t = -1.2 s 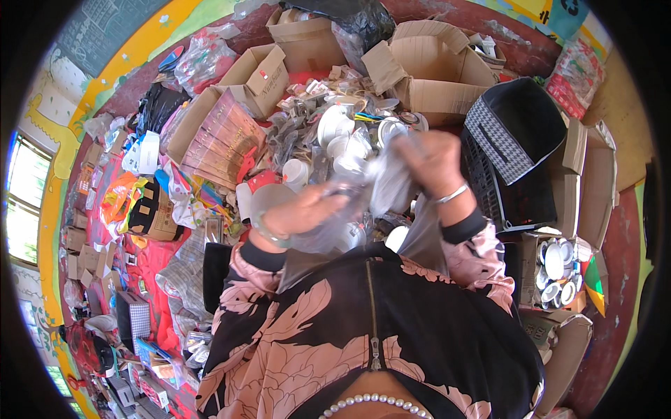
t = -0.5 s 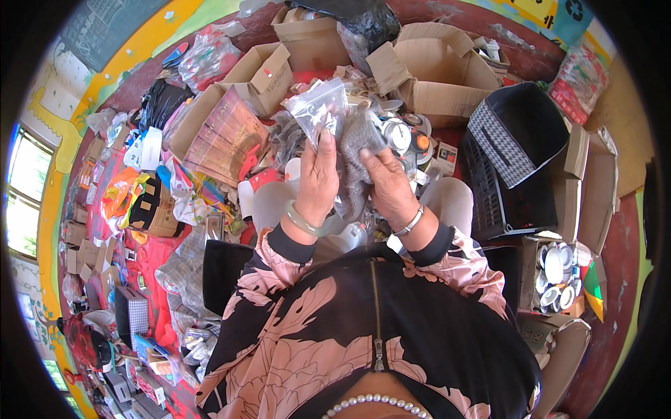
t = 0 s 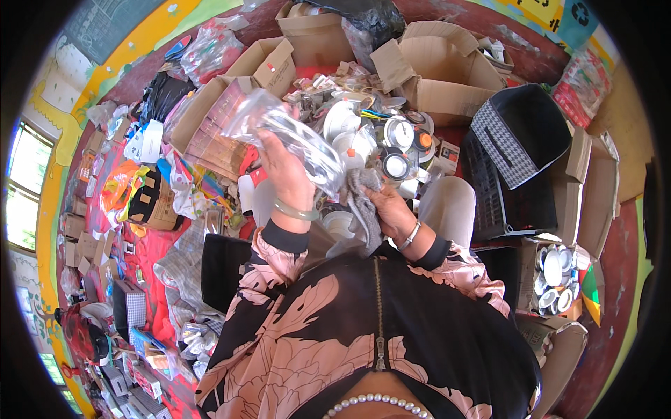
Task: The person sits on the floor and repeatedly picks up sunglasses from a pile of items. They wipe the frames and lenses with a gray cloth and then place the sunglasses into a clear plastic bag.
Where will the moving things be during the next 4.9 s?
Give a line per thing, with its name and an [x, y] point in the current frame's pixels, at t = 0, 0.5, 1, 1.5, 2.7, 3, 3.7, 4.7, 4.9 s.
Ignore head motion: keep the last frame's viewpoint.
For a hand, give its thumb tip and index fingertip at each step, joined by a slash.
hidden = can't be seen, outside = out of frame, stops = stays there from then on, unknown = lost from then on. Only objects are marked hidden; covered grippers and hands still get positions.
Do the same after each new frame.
gray cloth: [363, 204] [375, 180] [378, 183] [394, 211] [392, 214] [399, 190] [402, 173] [398, 155] [402, 151]
sunglasses in a clear plastic bag: [288, 141] [314, 132] [287, 150] [192, 288] hidden hidden hidden hidden hidden
left hand: [260, 130]/[274, 107] [315, 140]/[322, 116] [267, 148]/[268, 134] [197, 282]/[197, 282] [281, 296]/[278, 291] [245, 255]/[244, 255] [330, 170]/[318, 158] [316, 143]/[328, 137] [328, 162]/[335, 152]
right hand: [364, 181]/[353, 181] [370, 160]/[363, 153] [365, 181]/[363, 176] [393, 190]/[390, 191] [390, 198]/[390, 200] [400, 168]/[396, 167] [403, 163]/[399, 163] [423, 133]/[404, 131] [429, 132]/[413, 123]

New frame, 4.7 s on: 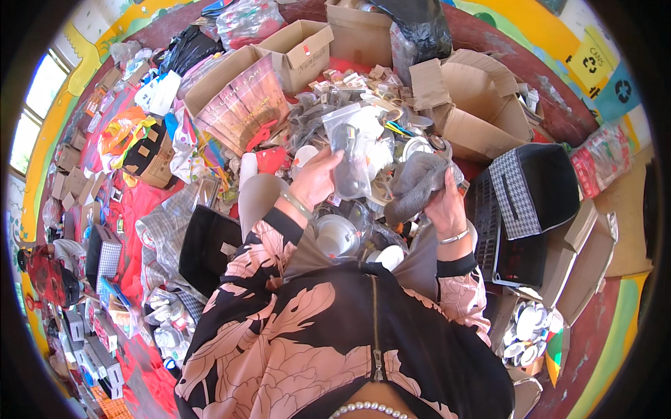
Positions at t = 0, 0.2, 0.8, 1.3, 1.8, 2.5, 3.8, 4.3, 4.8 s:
gray cloth: [417, 183] [426, 183] [344, 188] [343, 225] [325, 211] [421, 181] [407, 179] [359, 140] [371, 212]
sunglasses in a clear plastic bag: [348, 153] [351, 166] [350, 153] [367, 156] [345, 146] [365, 184] [324, 176] [343, 190] [323, 182]
left hand: [339, 147]/[353, 144] [348, 173]/[357, 163] [339, 168]/[357, 161] [352, 176]/[369, 166] [333, 168]/[360, 156] [351, 178]/[369, 171] [301, 151]/[339, 151] [327, 161]/[351, 160] [310, 157]/[345, 153]
right hand: [449, 169]/[430, 160] [459, 173]/[444, 158] [359, 219]/[345, 181] [360, 235]/[350, 202] [339, 228]/[331, 189] [434, 161]/[444, 138] [420, 152]/[412, 139] [356, 155]/[361, 140] [370, 203]/[366, 192]

